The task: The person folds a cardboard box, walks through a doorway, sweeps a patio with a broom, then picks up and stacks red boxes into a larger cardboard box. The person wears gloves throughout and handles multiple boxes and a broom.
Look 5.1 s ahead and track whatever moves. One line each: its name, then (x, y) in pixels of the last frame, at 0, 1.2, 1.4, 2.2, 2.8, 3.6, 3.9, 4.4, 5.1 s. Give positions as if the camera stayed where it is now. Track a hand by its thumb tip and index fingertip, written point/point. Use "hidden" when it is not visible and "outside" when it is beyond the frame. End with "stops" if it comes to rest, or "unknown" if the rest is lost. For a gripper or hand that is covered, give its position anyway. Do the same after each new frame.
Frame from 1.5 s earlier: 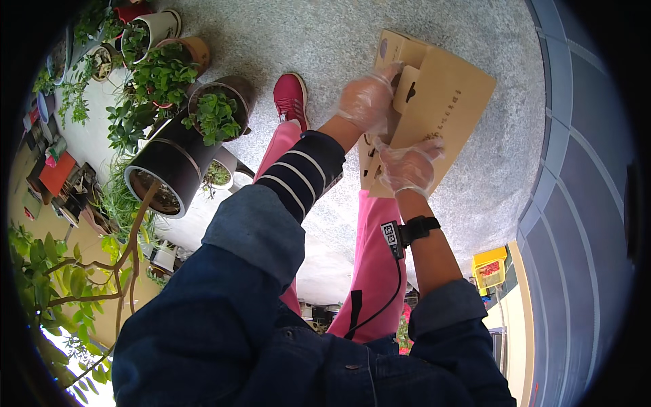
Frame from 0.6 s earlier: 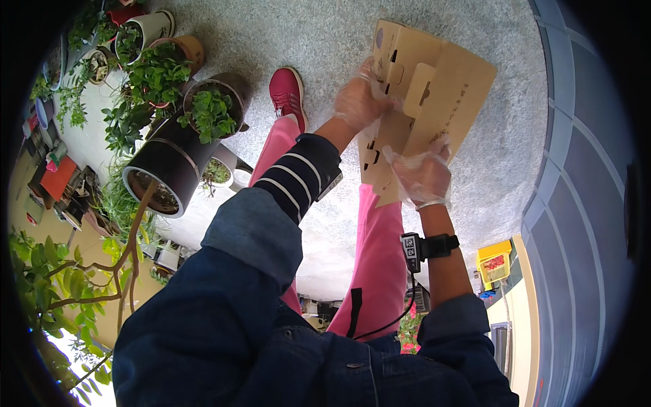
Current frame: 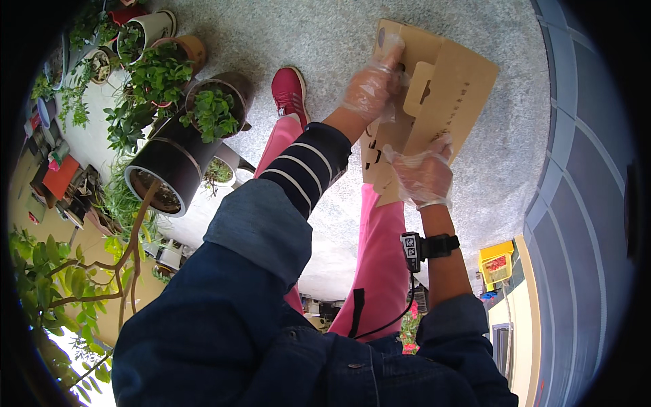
brown printed cardboard box: (424, 105) (422, 104) (421, 105) (423, 100) (423, 105) (403, 137) (402, 131) (401, 128) (399, 127)
left hand: (405, 78)/(402, 47) (380, 66)/(383, 64) (378, 64)/(375, 52) (419, 92)/(383, 54) (411, 107)/(399, 73) (429, 139)/(422, 117) (426, 132)/(419, 119) (429, 125)/(423, 108) (431, 134)/(437, 124)
right hand: (386, 151)/(452, 138) (387, 156)/(452, 139) (384, 151)/(452, 136) (392, 140)/(440, 125) (422, 137)/(447, 136) (458, 140)/(475, 128) (454, 136)/(466, 108) (453, 131)/(463, 114) (456, 122)/(461, 132)

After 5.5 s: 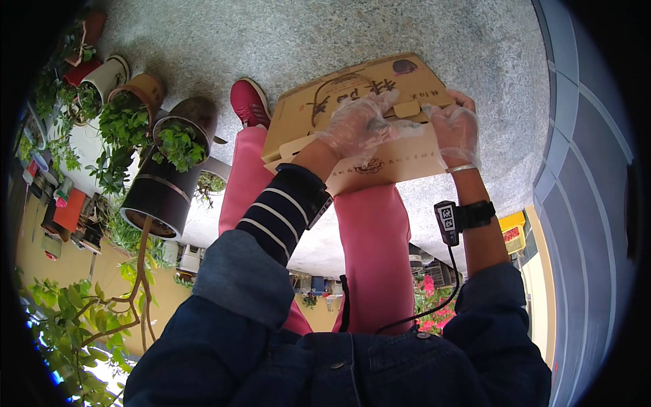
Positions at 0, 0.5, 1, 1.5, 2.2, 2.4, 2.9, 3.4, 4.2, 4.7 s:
left hand: (397, 134)/(397, 104) (398, 134)/(396, 97) (393, 135)/(387, 111) (396, 133)/(396, 121) (397, 133)/(406, 120) (395, 132)/(397, 118) (389, 129)/(393, 126) (389, 131)/(388, 126) (388, 106)/(383, 94) (413, 125)/(408, 97)
right hand: (431, 108)/(436, 119) (432, 107)/(436, 108) (432, 108)/(438, 118) (432, 107)/(436, 121) (438, 124)/(438, 113) (436, 125)/(436, 114) (433, 124)/(434, 111) (432, 119)/(431, 109) (433, 111)/(432, 98) (430, 115)/(441, 92)

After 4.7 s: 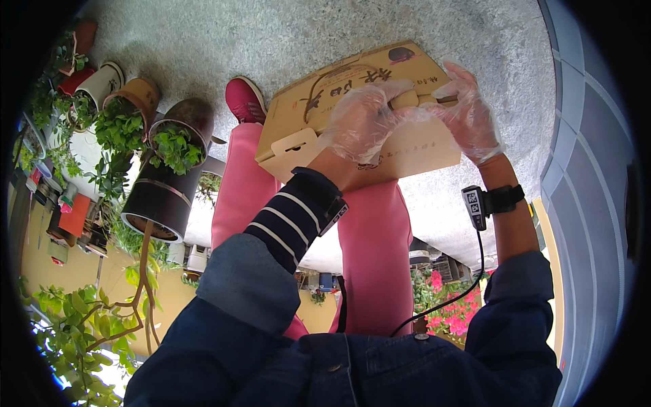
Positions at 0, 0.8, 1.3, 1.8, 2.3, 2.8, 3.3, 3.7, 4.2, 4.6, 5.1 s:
left hand: (414, 116)/(407, 87) (420, 110)/(415, 83) (424, 110)/(413, 84) (417, 107)/(423, 85) (412, 107)/(422, 88) (409, 104)/(416, 89) (394, 123)/(374, 108) (407, 123)/(383, 94) (239, 120)/(256, 120) (251, 122)/(274, 123) (257, 121)/(273, 124)
right hand: (432, 106)/(442, 81) (439, 113)/(442, 105) (455, 89)/(462, 71) (435, 111)/(441, 66) (431, 106)/(440, 59) (432, 101)/(427, 78) (435, 102)/(428, 86) (433, 97)/(426, 75) (432, 97)/(422, 71) (432, 96)/(429, 67) (425, 101)/(435, 65)

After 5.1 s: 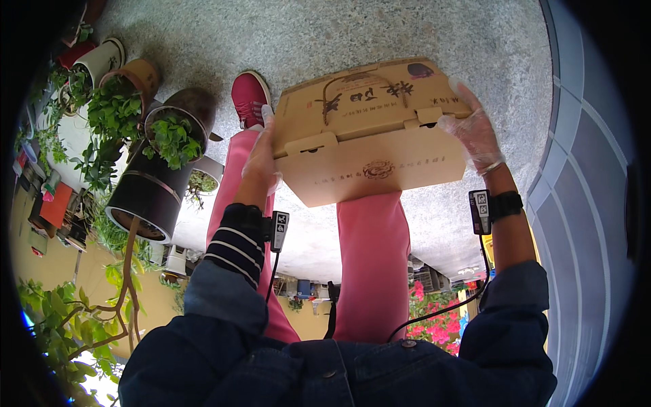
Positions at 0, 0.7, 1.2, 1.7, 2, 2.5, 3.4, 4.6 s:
brown printed cardboard box: (371, 131) (376, 136) (386, 137) (392, 149) (396, 148) (389, 146) (383, 141) (359, 138)
left hand: (267, 118)/(281, 124) (422, 135)/(408, 96) (422, 121)/(416, 100) (414, 111)/(412, 99) (426, 114)/(430, 97) (430, 114)/(428, 102) (290, 155)/(274, 111) (307, 160)/(301, 155)
right hand: (443, 117)/(453, 84) (438, 116)/(439, 98) (431, 111)/(431, 94) (458, 100)/(452, 75) (459, 104)/(465, 89) (448, 101)/(453, 84) (461, 141)/(484, 124) (330, 160)/(330, 131)

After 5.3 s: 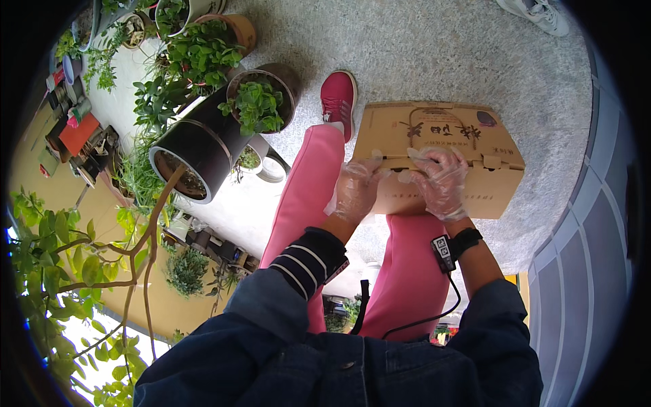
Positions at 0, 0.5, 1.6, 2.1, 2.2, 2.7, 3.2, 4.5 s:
right hand: (416, 176)/(419, 162) (418, 171)/(419, 160) (415, 170)/(417, 152) (402, 150)/(393, 146) (392, 145)/(397, 145) (422, 146)/(420, 141) (428, 164)/(432, 159) (424, 159)/(421, 144)

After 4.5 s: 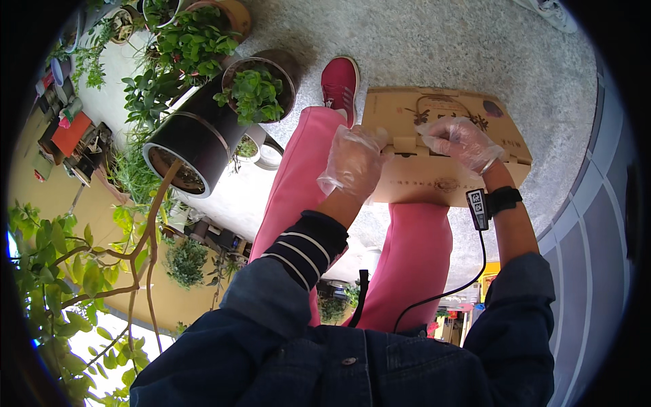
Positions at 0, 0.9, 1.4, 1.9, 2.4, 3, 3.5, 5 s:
brown printed cardboard box: (444, 148) (445, 149) (449, 150) (453, 156) stops
left hand: (386, 154)/(385, 140) (387, 149)/(386, 141) (395, 149)/(394, 128) (399, 144)/(408, 130) (397, 145)/(407, 133) (398, 141)/(402, 132) (395, 136)/(402, 128) (388, 134)/(391, 128)
right hand: (432, 150)/(429, 134) (422, 149)/(416, 139) (417, 151)/(418, 125) (425, 158)/(441, 127) (420, 153)/(432, 126) (419, 150)/(430, 124) (418, 150)/(428, 124) (417, 151)/(422, 126)

